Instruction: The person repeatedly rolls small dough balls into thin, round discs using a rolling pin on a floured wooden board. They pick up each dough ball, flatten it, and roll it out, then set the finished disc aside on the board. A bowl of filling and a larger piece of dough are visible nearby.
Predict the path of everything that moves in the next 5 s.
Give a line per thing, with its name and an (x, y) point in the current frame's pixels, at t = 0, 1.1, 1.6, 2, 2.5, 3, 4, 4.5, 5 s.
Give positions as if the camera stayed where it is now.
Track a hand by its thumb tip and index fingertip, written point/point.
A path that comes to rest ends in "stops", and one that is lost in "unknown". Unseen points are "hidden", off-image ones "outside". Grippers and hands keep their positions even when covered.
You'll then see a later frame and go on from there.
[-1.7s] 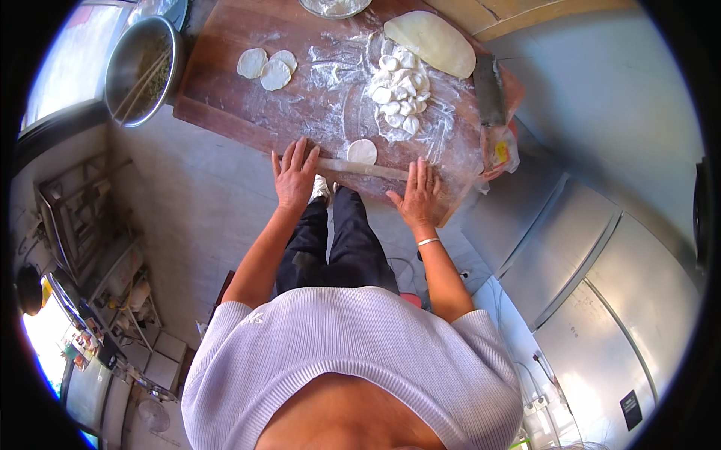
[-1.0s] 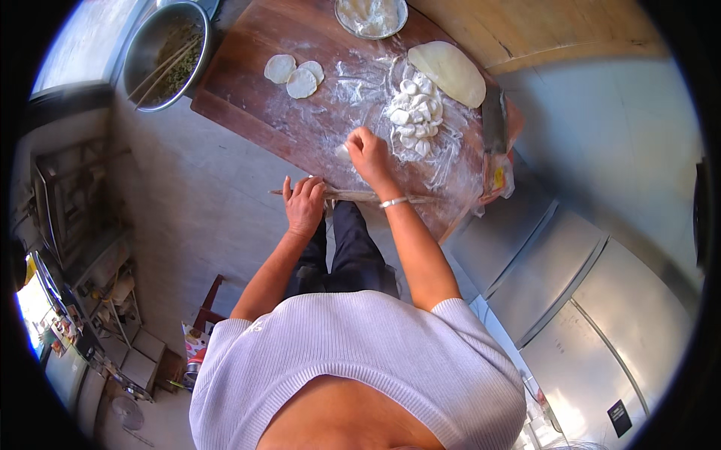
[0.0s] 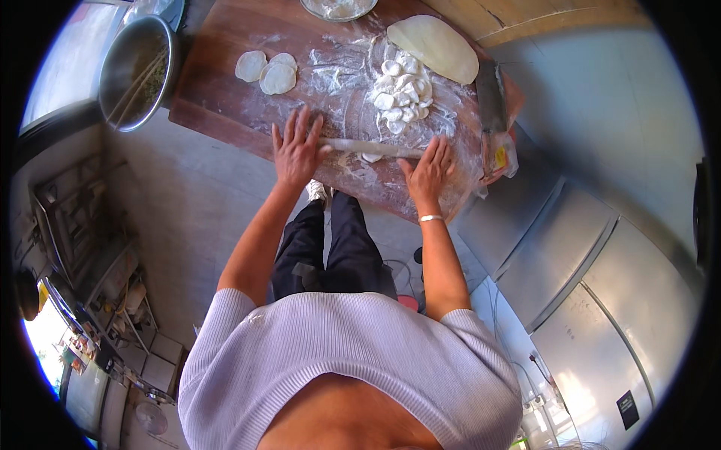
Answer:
wooden rolling pin: (367, 147) (380, 145) (379, 158) (373, 141) (362, 170) (353, 179) (361, 181) (364, 144) (363, 170)
small dough piece: (372, 155) (372, 155) (372, 155) (372, 155) (372, 164) (359, 146) (289, 92) stops
small dough piece: hidden hidden hidden hidden hidden hidden (382, 143) (373, 160) (373, 160)
left hand: (327, 144)/(318, 120) (341, 155)/(318, 122) (346, 175)/(321, 141) (337, 154)/(319, 123) (330, 180)/(328, 169) (322, 191)/(320, 179) (329, 189)/(330, 177) (332, 152)/(317, 120) (319, 166)/(317, 147)
right hand: (399, 157)/(436, 137) (407, 153)/(447, 123) (410, 164)/(445, 135) (407, 139)/(443, 115) (376, 178)/(377, 156) (359, 140)/(356, 141) (368, 169)/(380, 144) (392, 161)/(425, 134) (383, 192)/(412, 159)

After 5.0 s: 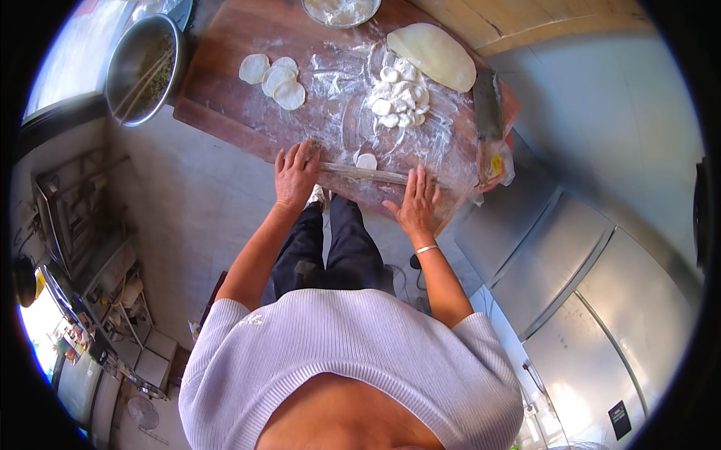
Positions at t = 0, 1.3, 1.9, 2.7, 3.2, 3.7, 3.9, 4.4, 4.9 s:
wooden rolling pin: (360, 173) (370, 180) (372, 164) (362, 202) (360, 200) (355, 192) (354, 191) (348, 158) (351, 156)
small dough piece: (366, 162) (366, 162) (366, 162) (370, 174) (355, 168) (264, 97) stops
small dough piece: hidden hidden hidden hidden hidden (383, 111) (358, 147) (352, 158) (352, 158)
left hand: (318, 168)/(316, 149) (341, 204)/(320, 168) (342, 169)/(325, 138) (326, 201)/(327, 194) (324, 202)/(322, 195) (320, 193)/(320, 185) (318, 191)/(319, 184) (308, 155)/(292, 127) (316, 158)/(296, 125)
right hand: (380, 196)/(409, 165) (393, 188)/(419, 152) (395, 171)/(425, 140) (379, 163)/(382, 158) (362, 160)/(363, 154) (383, 114)/(389, 107) (357, 149)/(362, 141) (381, 169)/(416, 145) (381, 172)/(419, 145)

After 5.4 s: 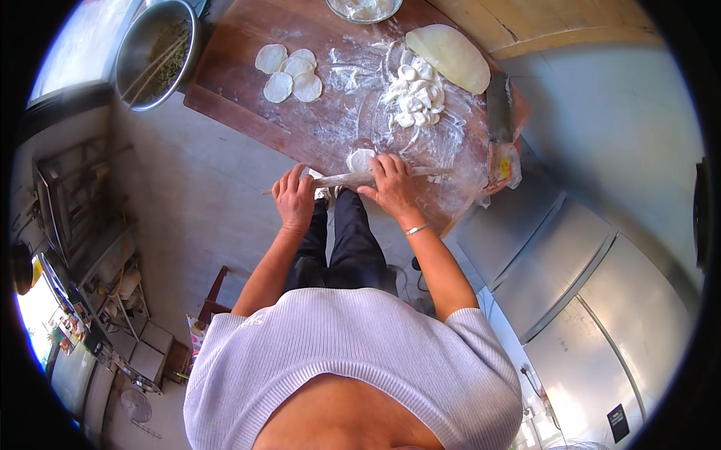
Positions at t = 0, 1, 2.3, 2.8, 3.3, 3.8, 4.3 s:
wooden rolling pin: (354, 178) (364, 162) (367, 173) (367, 182) (362, 194) (359, 184) (357, 175)
small dough piece: (362, 161) (382, 162) (382, 162) (382, 162) (372, 164) (276, 72) (276, 72)
small dough piece: hidden hidden hidden hidden hidden (397, 120) (374, 154)
left hand: (311, 183)/(308, 177) (331, 165)/(309, 131) (326, 178)/(319, 158) (327, 185)/(328, 173) (327, 196)/(328, 188) (325, 184)/(324, 177) (322, 173)/(324, 164)
right hand: (357, 190)/(373, 158) (392, 191)/(423, 160) (389, 195)/(416, 158) (390, 191)/(411, 167) (380, 157)/(389, 151) (390, 126)/(398, 111) (376, 175)/(388, 153)

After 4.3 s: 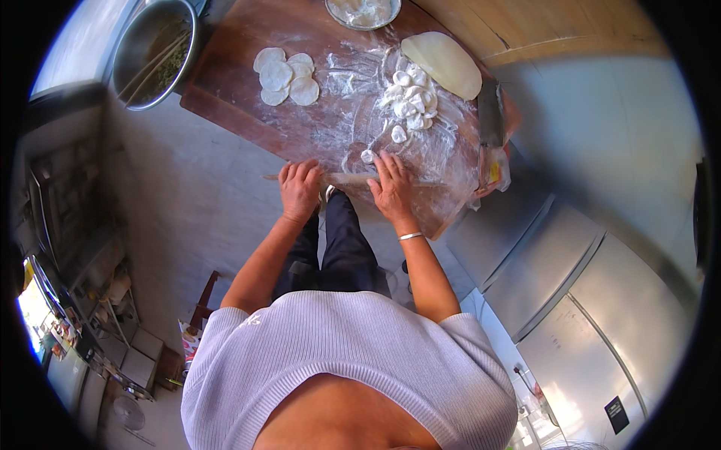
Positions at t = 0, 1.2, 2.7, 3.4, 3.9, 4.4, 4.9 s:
wooden rolling pin: (351, 179) (366, 162) (354, 186) (354, 191) (353, 181) (364, 142) (361, 154)
small dough piece: (368, 156) (368, 156) (368, 156) (344, 139) (275, 95) stops
small dough piece: (399, 134) (399, 134) (399, 134) (399, 134) (371, 141) (376, 155) (376, 155)
left hand: (318, 176)/(320, 168) (326, 162)/(318, 135) (314, 179)/(313, 168) (315, 190)/(313, 187) (315, 181)/(314, 175) (323, 140)/(314, 108) (326, 160)/(309, 123)
right hand: (370, 179)/(382, 157) (391, 186)/(424, 160) (379, 192)/(398, 172) (349, 132)/(354, 126) (374, 158)/(374, 142) (390, 161)/(427, 142) (387, 177)/(424, 153)

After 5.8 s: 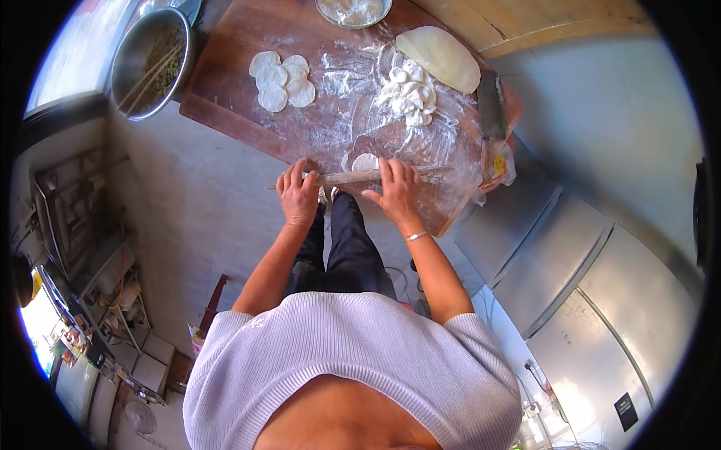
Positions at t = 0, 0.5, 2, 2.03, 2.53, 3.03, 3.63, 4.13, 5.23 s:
wooden rolling pin: (358, 177) (365, 181) (369, 197) (368, 196) (367, 188) (364, 184) (365, 149) (369, 151) (369, 156)
small dough piece: (365, 164) (365, 164) (363, 169) (363, 168) (286, 92) stops
small dough piece: hidden hidden hidden hidden (395, 103) (377, 152) stops
left hand: (317, 182)/(315, 171) (336, 203)/(322, 169) (331, 200)/(332, 190) (330, 200)/(331, 190) (324, 193)/(325, 185) (326, 185)/(327, 179) (333, 148)/(317, 116) (336, 149)/(315, 114) (330, 161)/(321, 136)
right hand: (362, 191)/(385, 159) (387, 196)/(412, 160) (370, 162)/(376, 156) (369, 163)/(375, 155) (382, 109)/(389, 95) (381, 150)/(379, 143) (395, 157)/(432, 136) (393, 171)/(429, 144) (393, 163)/(426, 136)

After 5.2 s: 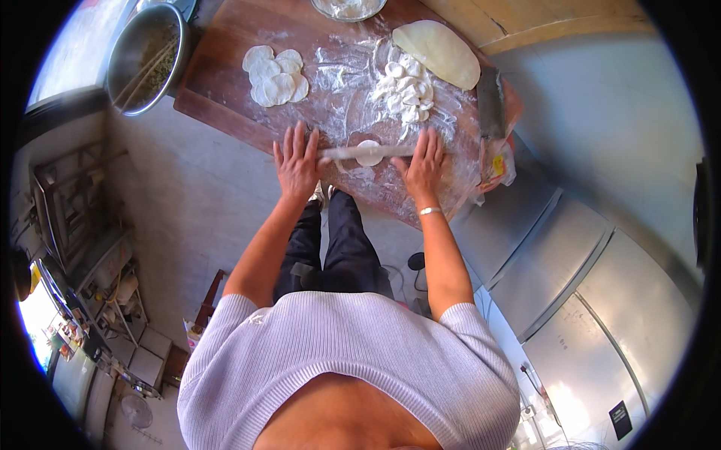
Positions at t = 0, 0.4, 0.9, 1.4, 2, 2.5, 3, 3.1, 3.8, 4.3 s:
wooden rolling pin: (363, 152) (367, 146) (358, 180) (362, 156) (357, 190) (349, 188) (344, 180) (342, 173) (362, 141) (362, 160)
small dough piece: (368, 153) (368, 153) (367, 156) (371, 160) (369, 163) (294, 100) hidden hidden hidden hidden
left hand: (323, 157)/(314, 131) (336, 148)/(314, 116) (321, 180)/(320, 175) (328, 160)/(309, 129) (320, 190)/(320, 184) (312, 192)/(312, 188) (310, 183)/(308, 179) (307, 175)/(306, 169) (330, 149)/(303, 117) (314, 166)/(308, 143)
right hand: (387, 159)/(421, 132) (391, 161)/(428, 133) (358, 188)/(378, 155) (385, 162)/(415, 133) (378, 153)/(382, 152) (340, 101)/(347, 96) (367, 151)/(365, 141) (376, 162)/(385, 147) (395, 165)/(428, 136) (393, 183)/(424, 154)

